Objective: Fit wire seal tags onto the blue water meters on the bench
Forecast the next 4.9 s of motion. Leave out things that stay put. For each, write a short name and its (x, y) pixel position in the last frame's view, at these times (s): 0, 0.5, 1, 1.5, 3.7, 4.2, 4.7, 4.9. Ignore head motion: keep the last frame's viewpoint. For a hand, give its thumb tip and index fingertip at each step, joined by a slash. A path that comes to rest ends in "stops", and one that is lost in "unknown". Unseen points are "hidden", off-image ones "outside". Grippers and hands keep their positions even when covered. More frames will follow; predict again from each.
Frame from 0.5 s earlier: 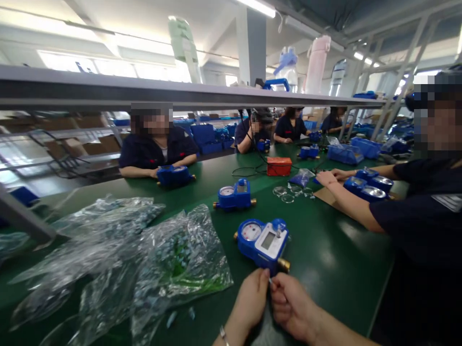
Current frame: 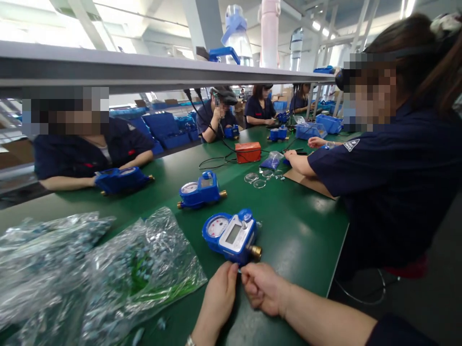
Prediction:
blue water meter: (231, 236) (231, 237) (230, 300) (225, 330) hidden hidden hidden hidden
blue water meter: (201, 193) (201, 193) (201, 193) (201, 193) (201, 193) (207, 208) (252, 244) (254, 255)
light blue wire seal tag: (240, 271) (255, 275) (275, 280) (271, 301) hidden hidden hidden hidden
left hand: (236, 266)/(238, 276) (233, 255)/(216, 239) (197, 301)/(208, 293) outside/(192, 316) unknown
right hand: (245, 271)/(247, 280) (255, 219)/(245, 220) (245, 251)/(260, 261) (239, 275)/(253, 280) (207, 176)/(205, 178) (216, 196)/(216, 197) (270, 224)/(268, 228) (284, 233)/(276, 240)

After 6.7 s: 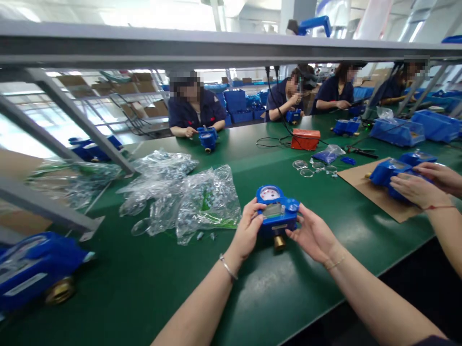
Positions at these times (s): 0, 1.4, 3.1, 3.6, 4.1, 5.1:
light blue wire seal tag: hidden (316, 244) (316, 210) (314, 235) (310, 236) (307, 232)
left hand: (262, 218)/(265, 209) (271, 277)/(272, 280) (294, 226)/(298, 232) (291, 263)/(295, 270) (297, 240)/(299, 240) (300, 237)/(297, 233)
right hand: (298, 209)/(291, 207) (322, 250)/(315, 246) (295, 225)/(291, 221) (315, 233)/(314, 230) (315, 236)/(312, 232) (310, 236)/(311, 234)

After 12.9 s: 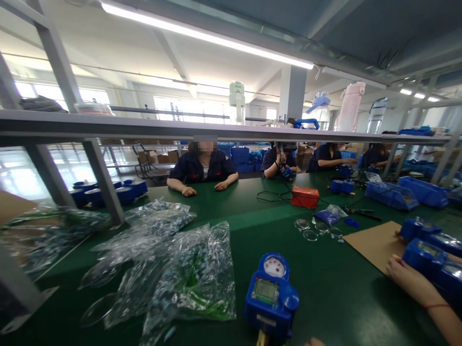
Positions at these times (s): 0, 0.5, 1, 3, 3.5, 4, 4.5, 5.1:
blue water meter: (270, 296) (270, 296) (270, 296) (270, 296) (280, 306) (265, 290) (265, 290) (283, 278)
light blue wire seal tag: hidden hidden outside outside (289, 338) (288, 329) (286, 319) hidden
light blue wire seal tag: hidden hidden hidden hidden (180, 303) outside outside outside
right hand: (400, 269)/(384, 275) (329, 319)/(320, 309) (292, 338)/outside (294, 340)/outside (287, 333)/(295, 296) (280, 330)/(279, 288) outside (351, 325)/(349, 321)

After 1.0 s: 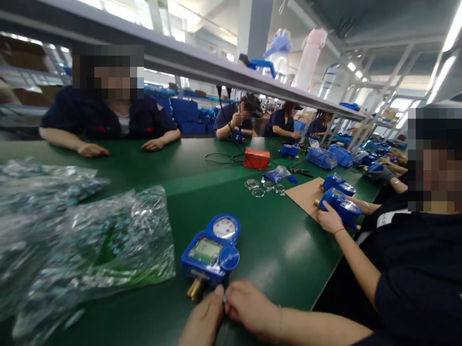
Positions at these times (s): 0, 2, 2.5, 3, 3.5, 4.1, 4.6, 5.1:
blue water meter: (212, 252) (212, 252) (211, 272) (192, 263) (192, 263) (221, 243) stops
light blue wire seal tag: (224, 299) (223, 299) (221, 294) (219, 289) (216, 282) hidden hidden hidden
light blue wire seal tag: hidden hidden (48, 317) outside outside (276, 290) (267, 239) hidden
right hand: (226, 291)/(224, 308) (228, 292)/(229, 310) (219, 291)/(231, 256) (210, 293)/(211, 256) outside (274, 269)/(274, 265) (262, 238)/(262, 239) (255, 236)/(256, 238)

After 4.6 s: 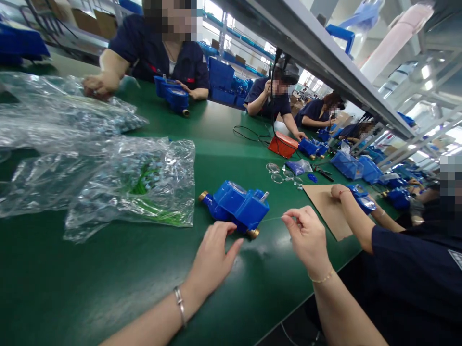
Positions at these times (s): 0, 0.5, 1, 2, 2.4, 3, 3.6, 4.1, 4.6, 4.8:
light blue wire seal tag: (290, 220) hidden hidden (259, 247) (263, 240) (262, 244) stops
left hand: (240, 237)/(238, 227) (242, 239)/(245, 235) (243, 239)/(245, 235) (228, 266)/(228, 279) (245, 256)/(240, 270) (246, 250)/(246, 256) stops
right hand: (286, 218)/(284, 218) (279, 213)/(279, 215) (278, 213)/(278, 216) (263, 247)/(262, 238) (264, 247)/(264, 237) (266, 248)/(266, 237) (263, 252)/(264, 240) (262, 252)/(263, 240) (264, 252)/(263, 240) (261, 255)/(262, 242)

